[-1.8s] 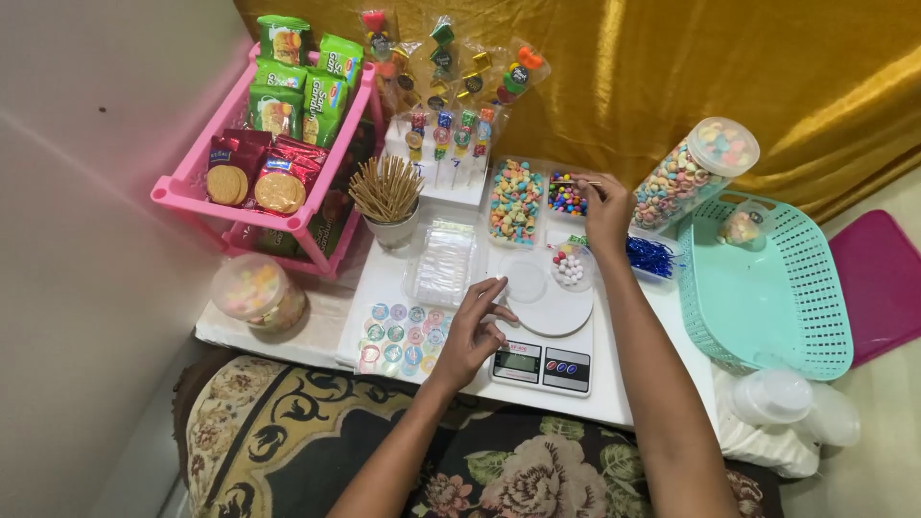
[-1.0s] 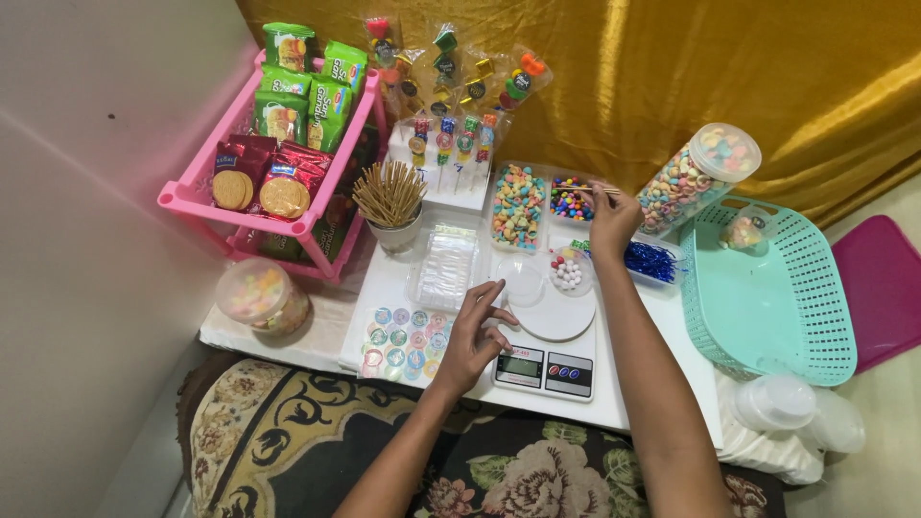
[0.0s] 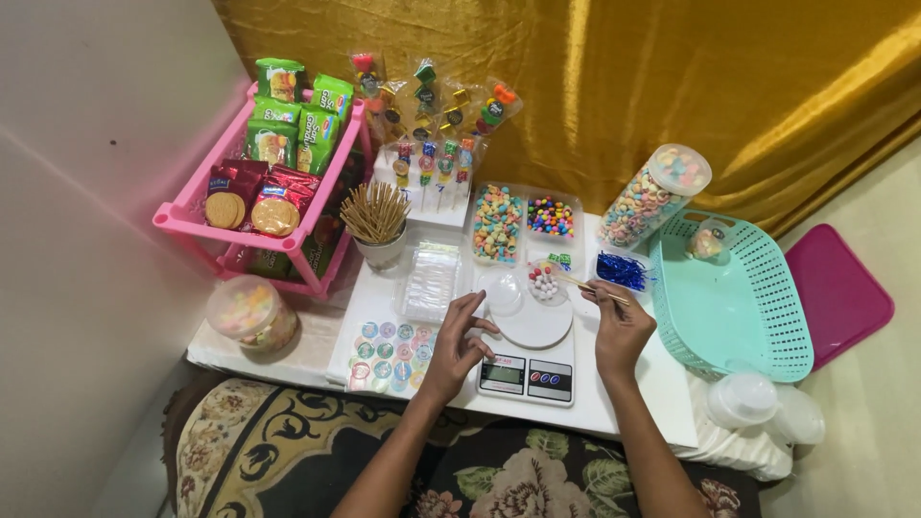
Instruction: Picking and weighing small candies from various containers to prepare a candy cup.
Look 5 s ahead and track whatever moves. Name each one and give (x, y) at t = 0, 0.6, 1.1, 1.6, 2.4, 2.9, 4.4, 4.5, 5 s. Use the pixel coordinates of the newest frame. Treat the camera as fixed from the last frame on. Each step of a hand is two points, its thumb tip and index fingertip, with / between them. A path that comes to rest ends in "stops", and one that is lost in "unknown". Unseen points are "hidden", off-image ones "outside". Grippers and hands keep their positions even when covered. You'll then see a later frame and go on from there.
pair of thin wooden sticks: (593, 289) (580, 300) (607, 244) (578, 198) (608, 224) (596, 294) (603, 233) (599, 226) (585, 213)
right hand: (601, 288)/(591, 286) (575, 290)/(566, 286) (611, 239)/(599, 241) (588, 195)/(582, 192) (613, 221)/(605, 220) (601, 289)/(589, 291) (614, 230)/(601, 234) (610, 221)/(598, 224) (596, 210)/(586, 213)

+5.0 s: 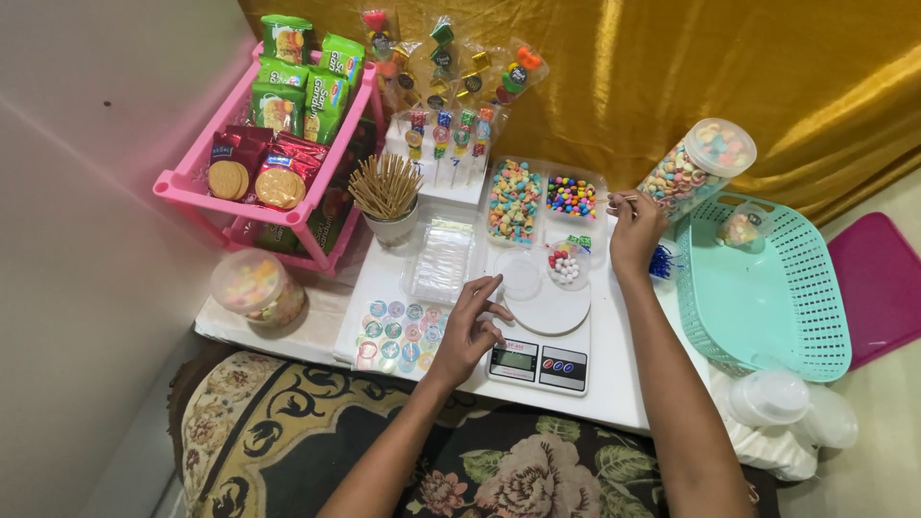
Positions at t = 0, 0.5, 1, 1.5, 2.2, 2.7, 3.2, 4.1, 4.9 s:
pair of thin wooden sticks: (607, 197) (622, 203) (626, 274) (613, 280) (637, 268) (618, 210) (594, 194) (599, 190) (615, 200)
right hand: (619, 195)/(608, 198) (633, 199)/(623, 203) (643, 272)/(626, 273) (626, 276)/(610, 279) (659, 268)/(642, 264) (627, 206)/(615, 208) (601, 189)/(590, 193) (612, 189)/(599, 189) (627, 194)/(610, 194)

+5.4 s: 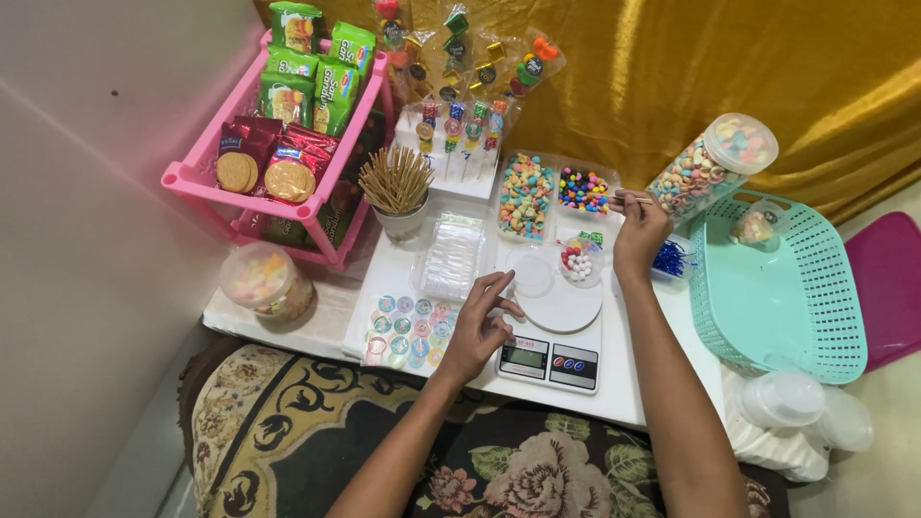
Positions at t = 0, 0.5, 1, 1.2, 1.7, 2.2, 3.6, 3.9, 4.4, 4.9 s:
pair of thin wooden sticks: (619, 199) (607, 190) (608, 186) (604, 188) (606, 191) (604, 189) (601, 187) (601, 188) (638, 198) (632, 268)
right hand: (632, 194)/(616, 195) (616, 188)/(602, 186) (618, 180)/(601, 183) (618, 181)/(599, 187) (621, 182)/(605, 187) (618, 182)/(604, 181) (611, 178)/(598, 180) (609, 182)/(597, 182) (651, 196)/(637, 193) (650, 267)/(630, 270)

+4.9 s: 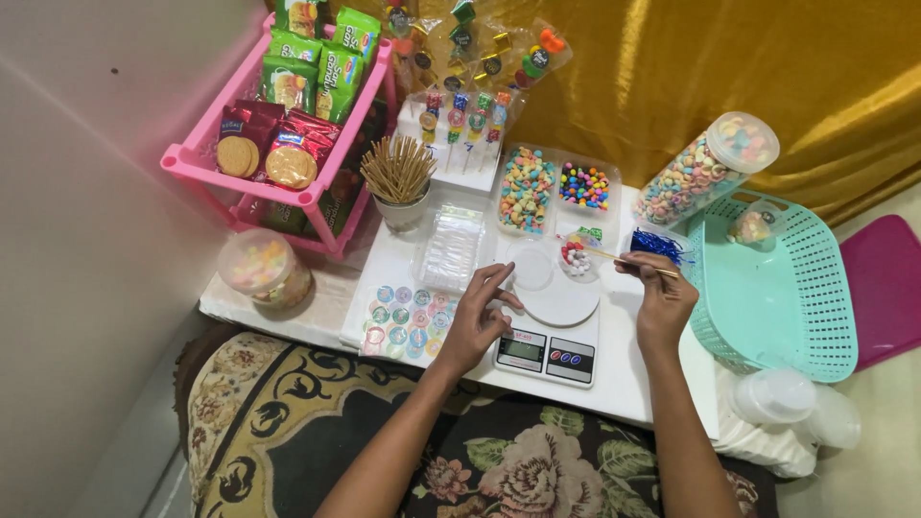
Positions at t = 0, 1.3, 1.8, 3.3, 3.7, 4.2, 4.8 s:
pair of thin wooden sticks: (632, 262) (630, 267) (649, 228) (608, 197) (617, 191) (616, 191) (601, 189)
right hand: (650, 261)/(629, 263) (644, 261)/(623, 265) (665, 224)/(648, 227) (620, 195)/(604, 195) (629, 190)/(611, 189) (628, 189)/(611, 187) (608, 189)/(598, 185)

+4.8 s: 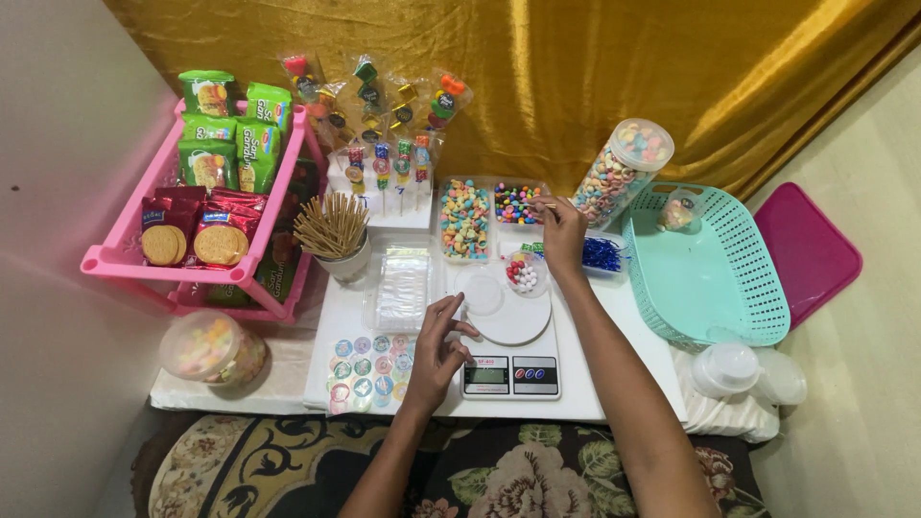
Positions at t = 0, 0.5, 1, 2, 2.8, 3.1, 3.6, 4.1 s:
pair of thin wooden sticks: (530, 204) (549, 200) (531, 199) (537, 194) (537, 191) (527, 196) (539, 196) (593, 266)
right hand: (536, 203)/(526, 201) (560, 193)/(545, 190) (540, 190)/(527, 194) (547, 191)/(532, 191) (542, 186)/(530, 185) (530, 192)/(520, 188) (545, 195)/(531, 189) (601, 263)/(583, 264)

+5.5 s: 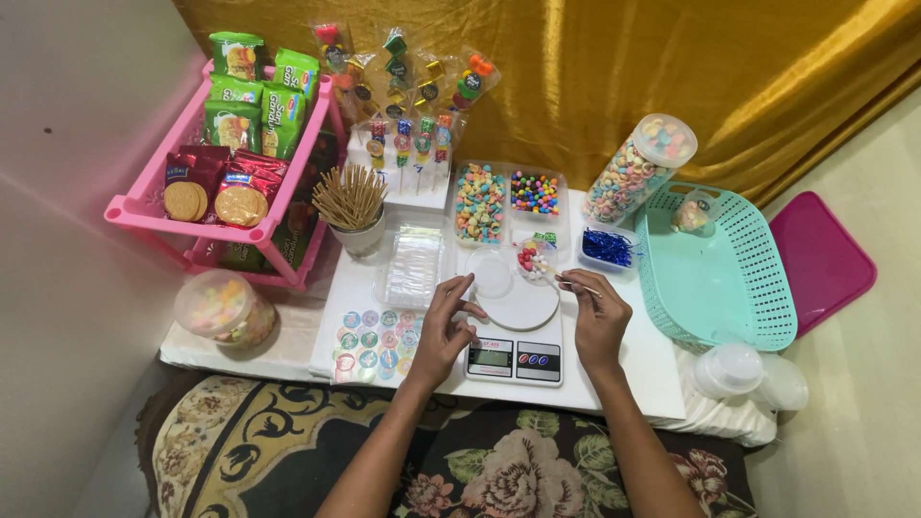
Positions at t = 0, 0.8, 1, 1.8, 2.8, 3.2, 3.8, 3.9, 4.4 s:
pair of thin wooden sticks: (573, 283) (581, 204) (562, 191) (586, 200) (561, 192) (577, 197) (593, 264) (588, 267) (581, 270)
right hand: (578, 277)/(562, 277) (583, 195)/(571, 201) (571, 188)/(561, 189) (591, 195)/(578, 192) (570, 185)/(559, 187) (583, 194)/(571, 191) (611, 262)/(594, 266) (603, 262)/(587, 266) (596, 265)/(580, 265)

